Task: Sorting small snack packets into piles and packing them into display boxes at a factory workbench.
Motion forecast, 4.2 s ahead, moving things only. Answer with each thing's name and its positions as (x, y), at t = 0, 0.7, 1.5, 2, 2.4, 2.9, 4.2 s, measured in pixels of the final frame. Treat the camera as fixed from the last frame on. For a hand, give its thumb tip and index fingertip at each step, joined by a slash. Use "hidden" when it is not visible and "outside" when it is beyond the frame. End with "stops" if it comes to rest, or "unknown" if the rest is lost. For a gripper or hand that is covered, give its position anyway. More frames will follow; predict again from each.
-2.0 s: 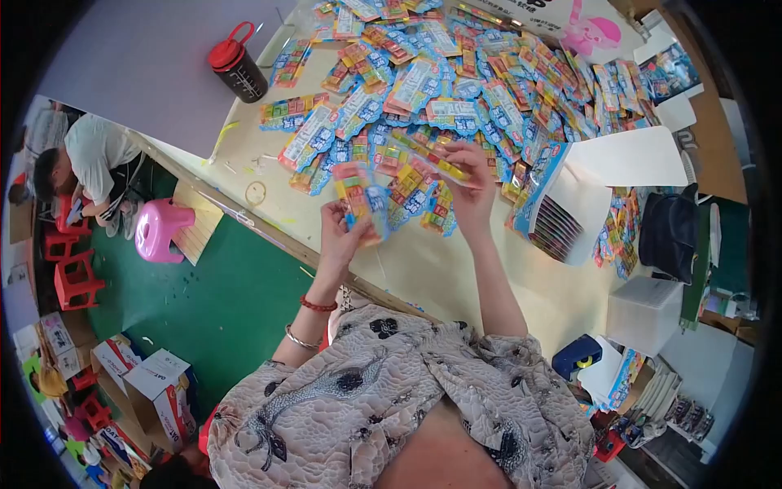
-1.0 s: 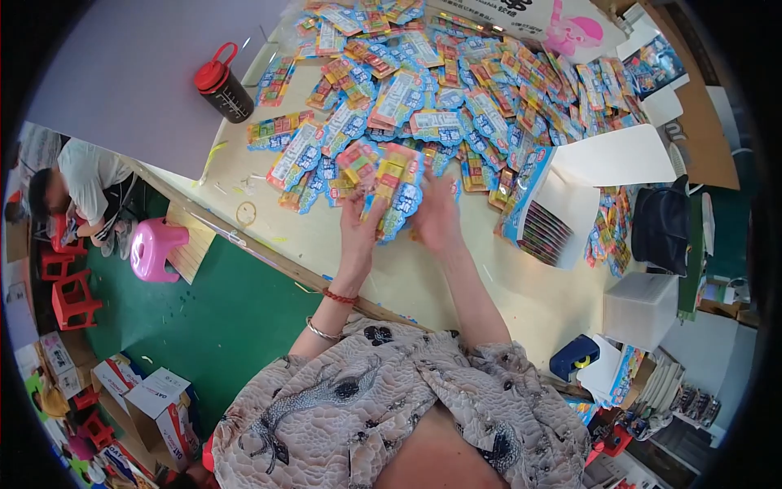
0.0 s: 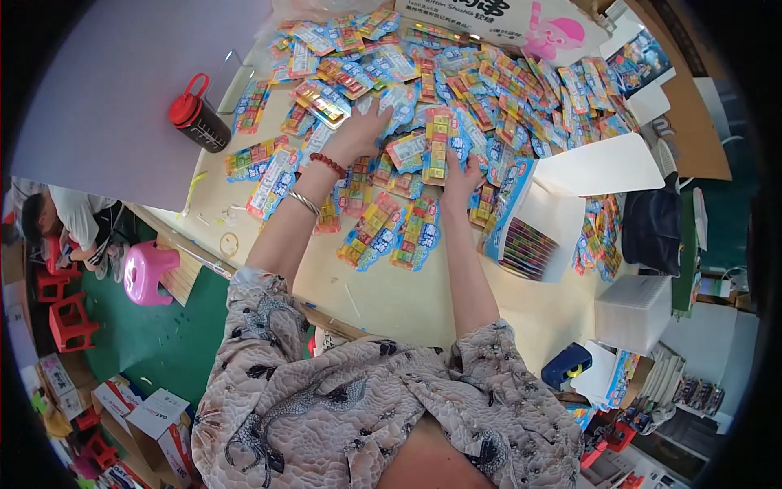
stack of colorful snack packets: (450, 144) (431, 212) (419, 240) (381, 248) (376, 256) (374, 284) (378, 267)
colorful snack packet: (373, 231) (337, 275) hidden hidden hidden hidden hidden
colorful snack packet: (417, 231) (419, 279) (394, 264) hidden hidden hidden hidden
left hand: (375, 151)/(391, 107) (368, 293)/(413, 276) (369, 271)/(391, 233) (360, 263)/(355, 229) (361, 281)/(341, 231) (332, 200)/(298, 171) (357, 301)/(349, 230)
right hand: (453, 150)/(456, 148) (465, 224)/(469, 211) (430, 265)/(431, 235) (394, 268)/(393, 237) (396, 269)/(398, 239) (388, 313)/(391, 273) (402, 294)/(394, 250)

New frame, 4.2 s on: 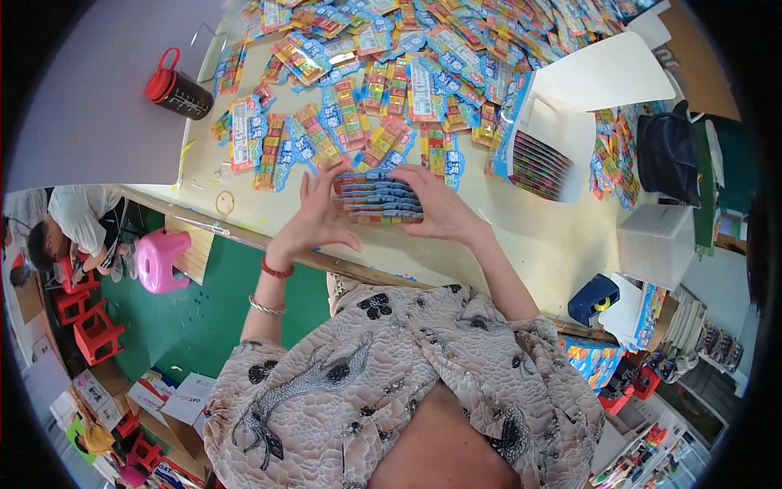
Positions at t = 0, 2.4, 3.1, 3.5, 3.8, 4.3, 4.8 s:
stack of colorful snack packets: (379, 198) (403, 227) (408, 229) (407, 225) (391, 219) (391, 227) (395, 229)
colorful snack packet: hidden (444, 196) (415, 188) hidden hidden hidden hidden
colorful snack packet: hidden (407, 100) (407, 100) (407, 100) (417, 116) (432, 160) hidden
left hand: (361, 239)/(343, 164) (383, 247)/(378, 199) (395, 248)/(383, 206) (394, 256)/(379, 190) (382, 251)/(367, 198) (381, 253)/(370, 204) (377, 258)/(371, 207)
right hand: (408, 225)/(393, 178) (448, 195)/(455, 172) (432, 179)/(433, 156) (422, 155)/(410, 133) (403, 116)/(398, 73) (453, 148)/(459, 151) (463, 197)/(448, 185)

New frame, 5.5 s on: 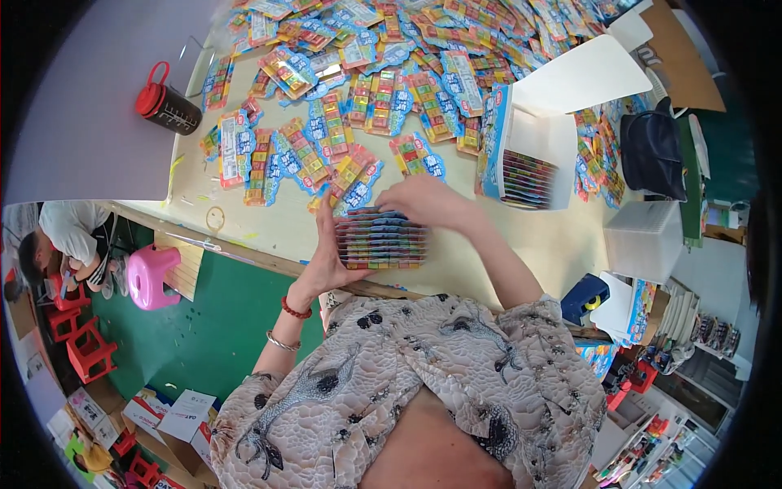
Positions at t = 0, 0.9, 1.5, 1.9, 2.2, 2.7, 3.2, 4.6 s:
stack of colorful snack packets: (380, 238) (393, 243) (411, 244) (409, 238) (409, 238) (410, 240) (408, 237) (408, 233)
left hand: (374, 269)/(345, 200) (376, 278)/(358, 203) (394, 273)/(360, 192) (387, 270)/(373, 196) (388, 270)/(376, 196) (389, 272)/(376, 197) (389, 272)/(370, 193) unknown
right hand: (393, 213)/(383, 206) (413, 204)/(409, 198) (470, 250)/(456, 197) (470, 228)/(457, 199) (455, 239)/(454, 204) (451, 245)/(452, 206) (445, 237)/(446, 211) (444, 233)/(453, 204)

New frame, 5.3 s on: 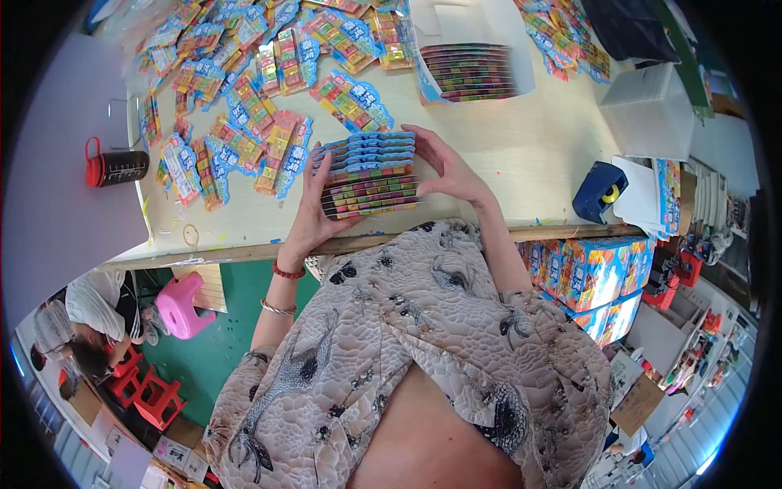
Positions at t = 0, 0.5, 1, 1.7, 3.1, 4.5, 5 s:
stack of colorful snack packets: (368, 175) (371, 183) (376, 189) (475, 11) hidden hidden hidden
blue and white display box: (468, 50) (468, 50) (468, 50) (468, 50) (478, 108) (475, 144) (462, 134)
left hand: (361, 219)/(330, 150) (362, 223)/(306, 154) (353, 227)/(325, 154) (445, 30)/outside (419, 78)/(434, 51) (407, 162)/(418, 129) (471, 215)/(486, 186)
right hand: (414, 196)/(405, 125) (401, 222)/(414, 137) (409, 215)/(413, 150) (486, 45)/outside (524, 132)/(543, 99) (486, 75)/(492, 67) (515, 184)/(517, 180)

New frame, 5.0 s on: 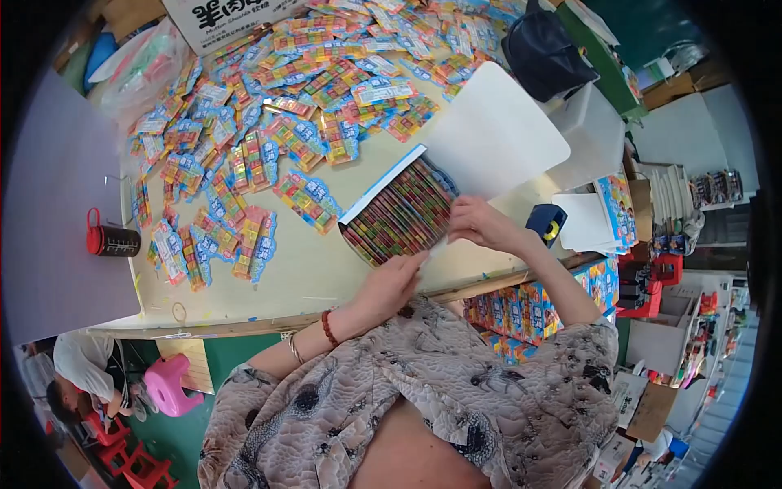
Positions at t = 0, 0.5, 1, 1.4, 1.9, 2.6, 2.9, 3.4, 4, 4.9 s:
blue and white display box: (401, 211) (403, 212) (406, 211) (414, 175) (416, 168) (429, 170) (425, 171) stops
left hand: (416, 279)/(425, 252) (408, 273)/(417, 255) (403, 285)/(415, 260) (429, 226)/(434, 192) (390, 143)/(371, 109) (383, 201)/(396, 162) (383, 208)/(391, 177) (380, 210)/(387, 193) (386, 222)/(401, 209) (382, 228)/(396, 199)
right hand: (453, 245)/(455, 241) (443, 242)/(447, 234) (433, 233)/(472, 216) (461, 144)/(460, 150) (464, 150)/(453, 138) (451, 217)/(464, 178) (453, 220)/(454, 202) (450, 229)/(447, 215) (437, 233)/(437, 221) (422, 237)/(419, 224)

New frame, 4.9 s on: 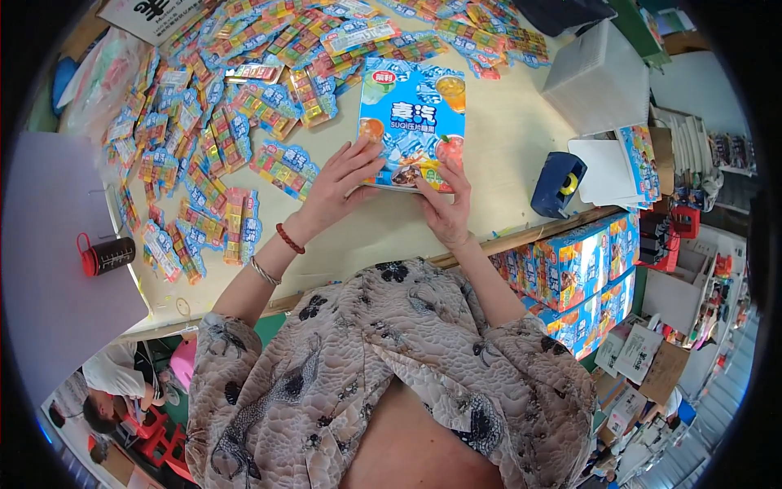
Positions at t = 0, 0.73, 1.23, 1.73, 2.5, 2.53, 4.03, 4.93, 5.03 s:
blue and white display box: (413, 125) (410, 125) (413, 124) (409, 125) (417, 122) (419, 121) (418, 123) (612, 262) (643, 324)
left hand: (373, 192)/(384, 159) (373, 193)/(388, 163) (372, 193)/(387, 172) (389, 184)/(406, 168) (395, 178)/(411, 164) (397, 179)/(413, 165) (422, 186)/(433, 172) (522, 354)/(584, 295) (528, 341)/(586, 291)
right hand: (421, 195)/(416, 182) (414, 196)/(411, 182) (409, 197)/(399, 186) (565, 207)/(570, 207) (539, 209)/(532, 214) (533, 207)/(527, 211) (482, 200)/(478, 187) (588, 325)/(600, 287) (598, 371)/(611, 345)

